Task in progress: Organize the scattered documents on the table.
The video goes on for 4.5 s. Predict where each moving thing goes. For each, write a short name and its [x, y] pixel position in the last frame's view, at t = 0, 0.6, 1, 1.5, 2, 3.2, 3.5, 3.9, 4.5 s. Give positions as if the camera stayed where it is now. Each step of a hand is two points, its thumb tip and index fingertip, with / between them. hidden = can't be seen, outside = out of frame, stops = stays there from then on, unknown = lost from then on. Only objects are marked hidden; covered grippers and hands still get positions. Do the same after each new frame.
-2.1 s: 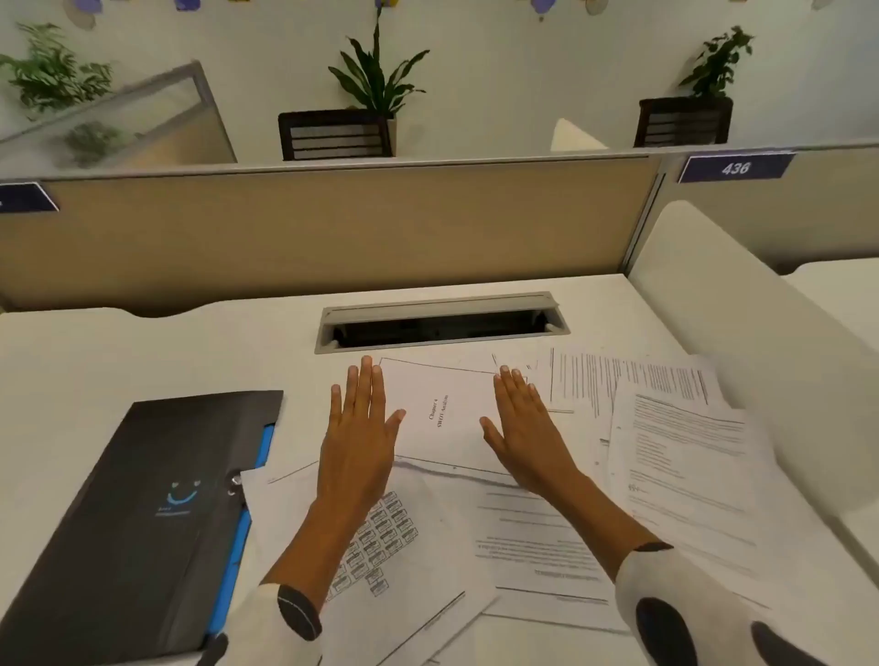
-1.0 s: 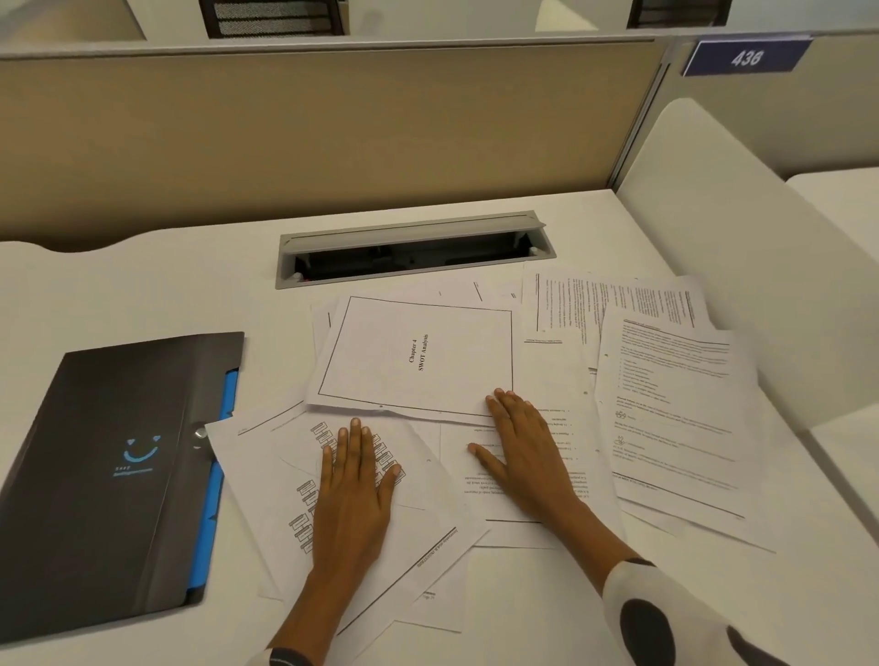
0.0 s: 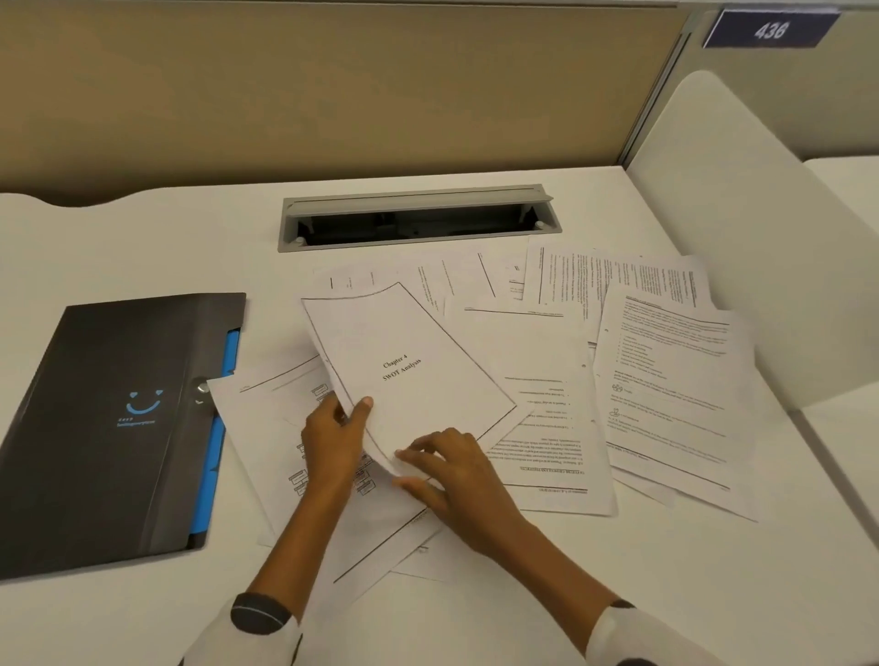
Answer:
Chapter 4 title sheet: [407, 371] [258, 384] [290, 389] [383, 409] [388, 409] [400, 396] [402, 404] [400, 405] [396, 409]
sheet with box diagram: [343, 488] [362, 479] [421, 416] [463, 371] [468, 388] [474, 368] [476, 374] [477, 379] hidden
half-filled text sheet: [533, 409] [533, 409] [533, 409] [533, 409] [529, 395] [489, 472] [490, 487] [489, 489] [461, 513]
sheet with bulleted text: [673, 391] [673, 391] [673, 391] [673, 391] [673, 391] [673, 391] [665, 394] [649, 388] [499, 392]
left hand: [362, 396]/[360, 395] [213, 426]/[213, 425] [241, 429]/[243, 428] [322, 432]/[324, 427] [352, 433]/[337, 411] [360, 414]/[349, 400] [366, 426]/[344, 396] [366, 430]/[353, 411] [346, 404]/[345, 409]
right hand: [406, 463]/[405, 444] [428, 463]/[459, 420] [495, 404]/[506, 410] [516, 418]/[524, 426] [530, 434]/[559, 440] [529, 434]/[519, 420] [652, 445]/[725, 436] [691, 449]/[724, 454] [533, 445]/[550, 461]

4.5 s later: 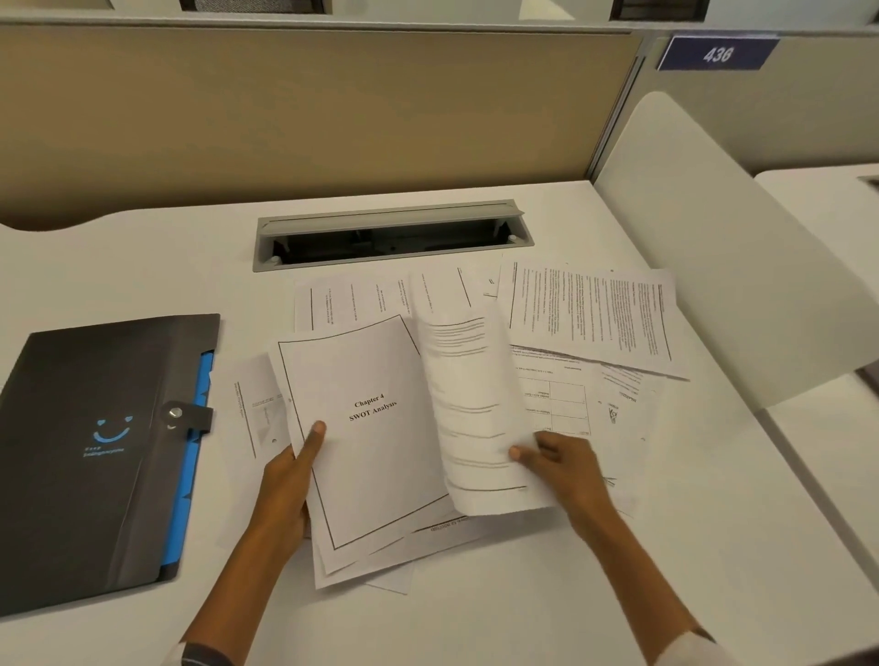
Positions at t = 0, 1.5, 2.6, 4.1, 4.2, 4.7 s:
sheet with bulleted text: [474, 405] [364, 478] hidden hidden hidden hidden
sheet with dense paragraphs: [591, 316] [429, 392] [379, 425] hidden hidden hidden
sheet with text and table: [552, 398] [552, 398] [534, 376] [386, 447] stops
sheet with SWOT graphic: [625, 412] [625, 412] [625, 412] [625, 412] [578, 410] [575, 406]
left hand: [322, 423]/[322, 428] [325, 450]/[333, 436] [344, 449]/[335, 431] stops
right hand: [510, 456]/[527, 472] [376, 429]/[382, 432] [539, 408]/[605, 387] [543, 406]/[578, 400] [580, 422]/[647, 423] [602, 426]/[662, 414]

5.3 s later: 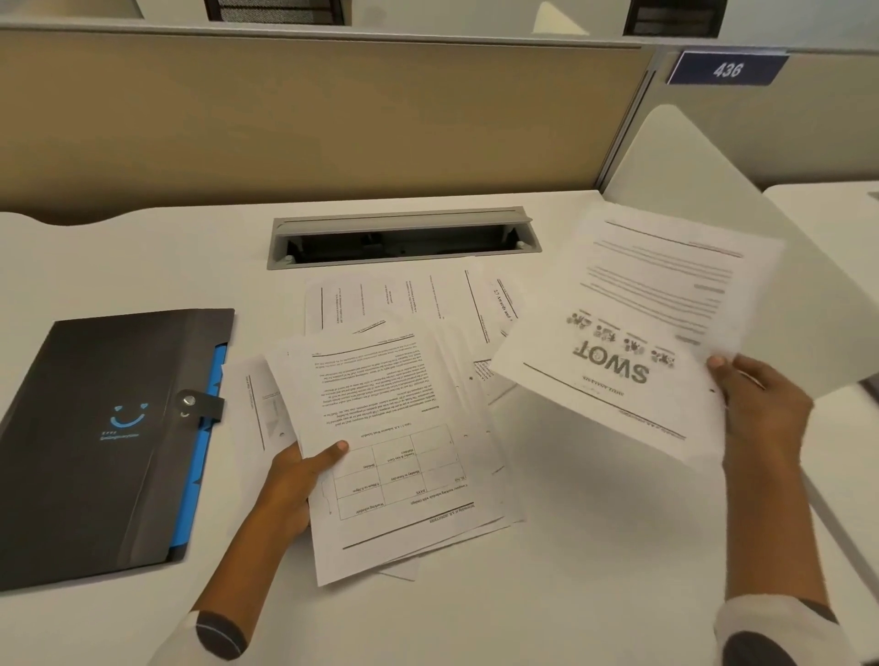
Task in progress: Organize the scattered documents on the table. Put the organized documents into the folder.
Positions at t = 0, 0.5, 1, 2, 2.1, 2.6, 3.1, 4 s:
sheet with SWOT graphic: [643, 330] [400, 427] [408, 368] [429, 353] [430, 358] [416, 362] [420, 375] [592, 347]
mostly blank sheet with short paragraph: [265, 415] [265, 415] [265, 415] [265, 415] [265, 415] [265, 415] [265, 415] [364, 447]
left hand: [349, 444]/[342, 426] [321, 401]/[333, 415] [370, 380]/[365, 360] [360, 315]/[341, 295] [318, 288]/[339, 285] [356, 274]/[349, 253] [387, 309]/[379, 294] [332, 398]/[292, 371]
right hand: [699, 355]/[709, 352] [471, 399]/[476, 400] [494, 326]/[503, 306] [559, 248]/[519, 271] [600, 215]/[527, 270] [574, 212]/[532, 252] [576, 226]/[536, 254] [635, 405]/[641, 415]

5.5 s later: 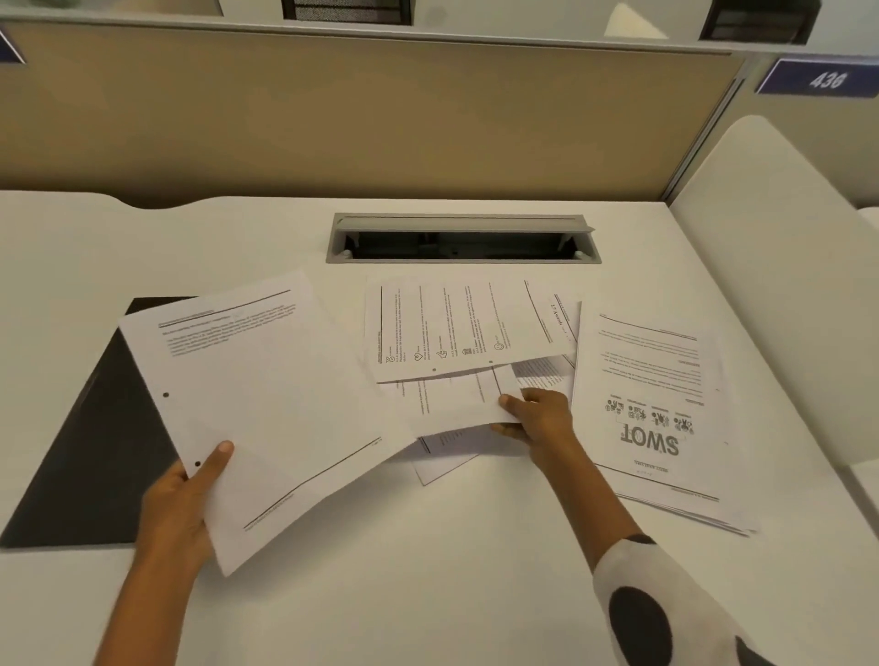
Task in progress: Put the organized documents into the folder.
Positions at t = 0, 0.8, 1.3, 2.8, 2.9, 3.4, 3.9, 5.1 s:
mostly blank sheet with short paragraph: [261, 405] [239, 463] [217, 411] [111, 423] [127, 422] [110, 406] [58, 332] [282, 382]
sheet with gray picture: [446, 398] [376, 395] [334, 403] [226, 379] [242, 389] [232, 358] [193, 260] [387, 428]
sheet with icon list: [464, 323] [464, 323] [464, 323] [430, 363] [431, 357] [424, 428] [421, 431] [477, 291]
bunch of printed text sheets: [543, 371] [543, 371] [543, 371] [543, 371] [543, 371] [543, 371] [385, 342] [395, 298]
left hand: [229, 443]/[224, 442] [208, 500]/[204, 484] [300, 471]/[283, 455] [208, 472]/[216, 465] [229, 475]/[236, 469] [218, 442]/[223, 422] [182, 378]/[184, 350] [329, 483]/[333, 475]
right hand: [501, 403]/[503, 407] [462, 469]/[459, 467] [344, 464]/[356, 495] [498, 362]/[512, 360] [501, 359]/[512, 356] [488, 408]/[494, 357] [489, 417]/[496, 374] [553, 347]/[568, 346]

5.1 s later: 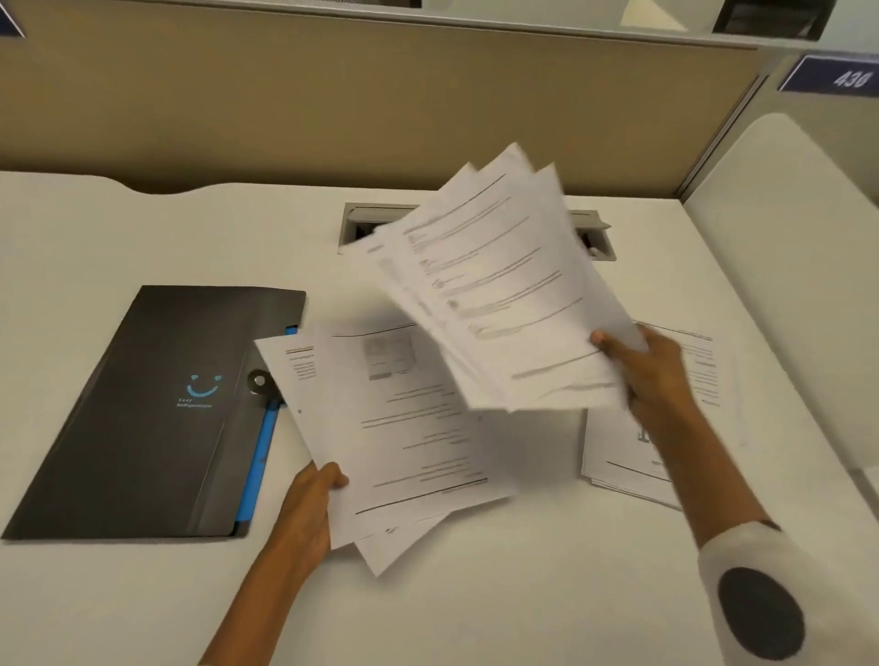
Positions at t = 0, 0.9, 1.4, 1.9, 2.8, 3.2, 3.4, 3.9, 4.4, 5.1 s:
sheet with SWOT graphic: [646, 426] [646, 426] [646, 426] [646, 426] [668, 406] [606, 413] [589, 405] hidden hidden hidden
mostly blank sheet with short paragraph: [299, 378] [351, 313] hidden hidden hidden hidden hidden hidden hidden hidden
sheet with icon list: [501, 288] [497, 306] [490, 334] [502, 360] [476, 431] [495, 421] [512, 443] [513, 414] [544, 348] [549, 351]
left hand: [347, 481]/[351, 473] [438, 404]/[423, 350] [447, 395]/[417, 335] [457, 397]/[434, 354] [433, 439]/[428, 420] [454, 428]/[448, 411] [471, 435]/[461, 421] [444, 396]/[411, 390] [474, 355]/[455, 321] [500, 352]/[471, 342]
right hand: [576, 346]/[591, 346] [540, 314]/[538, 287] [554, 343]/[555, 296] [553, 356]/[551, 329] [708, 417]/[738, 440] [635, 438]/[633, 437] [581, 440]/[578, 456] [560, 416]/[560, 428] [591, 361]/[582, 350] [580, 376]/[583, 373]

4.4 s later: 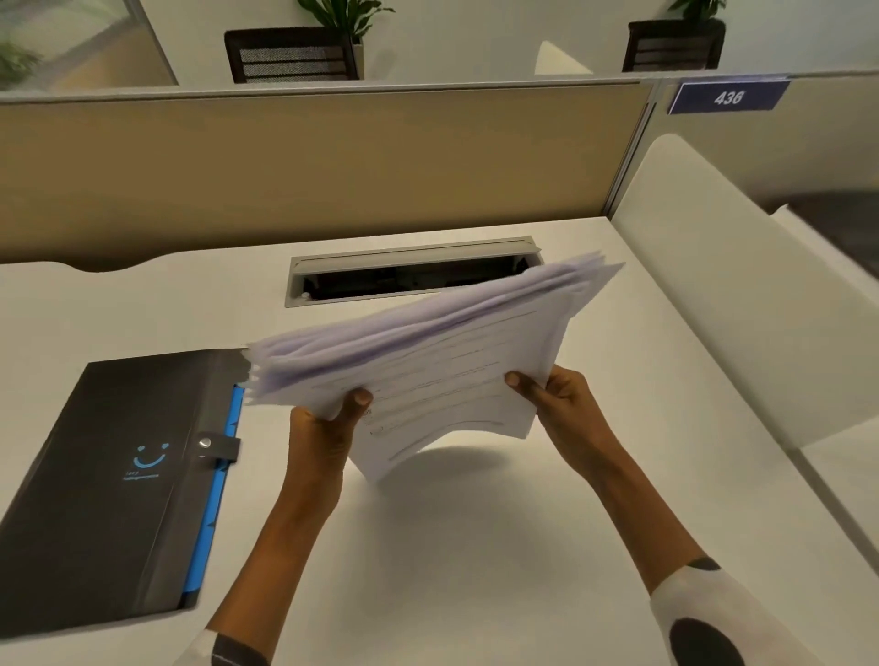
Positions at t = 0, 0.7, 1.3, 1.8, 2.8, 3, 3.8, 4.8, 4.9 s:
black folder with blue smiley: [125, 481] [125, 481] [125, 481] [125, 481] [125, 481] [124, 479] [139, 471] [246, 450] [247, 450]
sheet with icon list: [446, 378] [457, 378] [467, 374] [470, 388] [468, 384] [478, 404] [476, 410] stops
left hand: [371, 394]/[370, 361] [406, 387]/[386, 380] [340, 305]/[388, 345] [336, 307]/[385, 351] [257, 363]/[250, 374] [245, 475]/[188, 462] [238, 517]/[166, 485] [351, 523]/[340, 512] [358, 528]/[340, 525]
right hand: [507, 382]/[499, 372] [505, 397]/[506, 394] [510, 378]/[518, 360] [586, 265]/[573, 260] [527, 425]/[524, 429] [533, 437]/[531, 442] [536, 421]/[538, 439] [546, 451]/[544, 452] [547, 451]/[545, 454]

